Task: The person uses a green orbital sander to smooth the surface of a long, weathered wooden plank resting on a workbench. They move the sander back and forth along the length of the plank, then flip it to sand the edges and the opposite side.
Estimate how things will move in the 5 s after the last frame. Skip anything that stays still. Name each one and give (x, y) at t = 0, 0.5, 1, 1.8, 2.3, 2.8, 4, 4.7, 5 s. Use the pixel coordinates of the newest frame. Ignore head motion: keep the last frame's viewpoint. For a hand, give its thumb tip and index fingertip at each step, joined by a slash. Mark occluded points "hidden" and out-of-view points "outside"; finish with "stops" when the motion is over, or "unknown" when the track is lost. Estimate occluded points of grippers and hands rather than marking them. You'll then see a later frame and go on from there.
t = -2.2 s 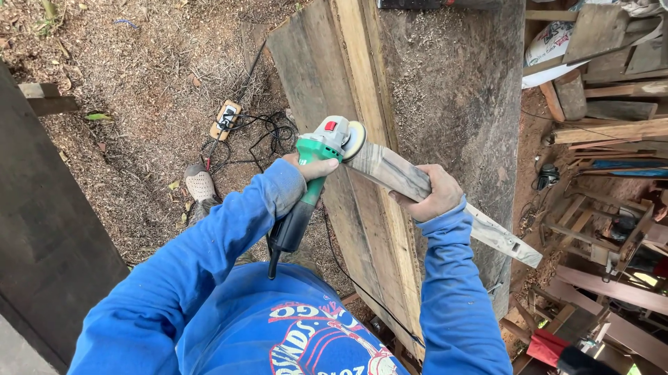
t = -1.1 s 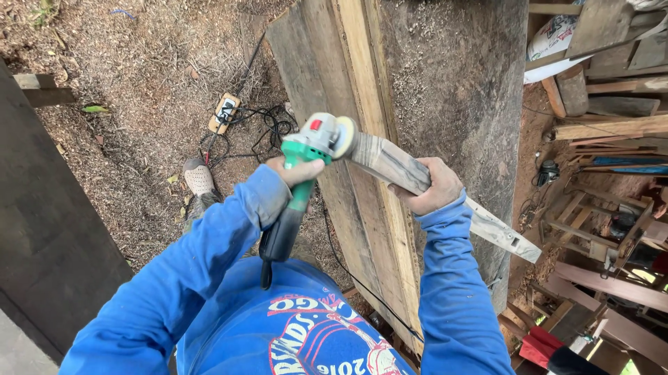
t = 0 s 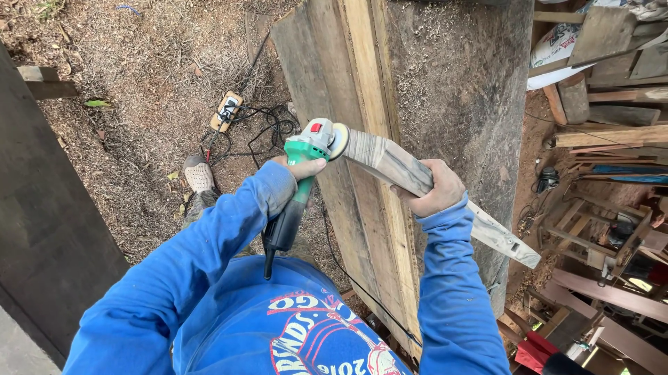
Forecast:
green and black power sander: (301, 179) (295, 174) (320, 199) (306, 187) (301, 180) (305, 180) (328, 181) (309, 175) (297, 171)
left hand: (321, 164)/(314, 169) (315, 158)/(310, 162) (344, 187)/(337, 186) (328, 174)/(321, 175) (322, 165)/(316, 167) (327, 168)/(320, 171) (353, 172)/(341, 175) (331, 160)/(324, 165) (319, 154)/(314, 158)

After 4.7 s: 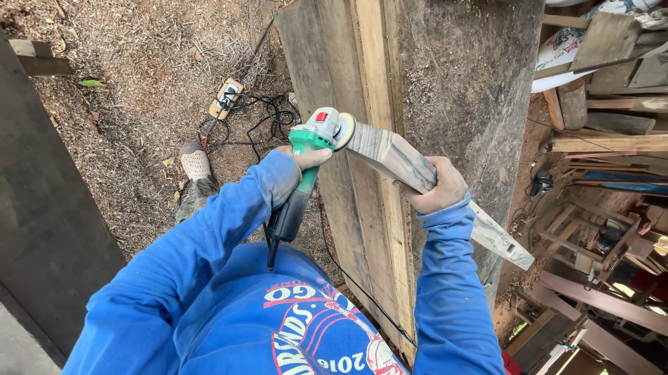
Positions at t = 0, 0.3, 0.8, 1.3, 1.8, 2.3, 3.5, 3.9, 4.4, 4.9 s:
green and black power sander: (305, 170) (293, 166) (319, 191) (313, 180) (294, 160) (306, 167) (312, 167) (304, 157) (292, 153) (287, 169)
long weathered wooden plank with square holes: (438, 192) (436, 194) (441, 192) (437, 187) (427, 188) (428, 192) (431, 193) (431, 190) (430, 187) (472, 187)
left hand: (327, 154)/(320, 159) (315, 148)/(311, 152) (344, 180)/(335, 181) (336, 169)/(330, 167) (316, 145)/(312, 148) (330, 150)/(327, 151) (338, 153)/(332, 157) (328, 141)/(322, 146) (313, 135)/(308, 142) (302, 152)/(297, 155)
right hand: (397, 183)/(421, 162) (397, 183)/(422, 163) (395, 180)/(419, 160) (392, 176)/(416, 156) (391, 180)/(418, 159) (393, 182)/(420, 162) (393, 184)/(421, 163) (394, 181)/(423, 161) (393, 180)/(423, 159) (412, 166)/(438, 142)

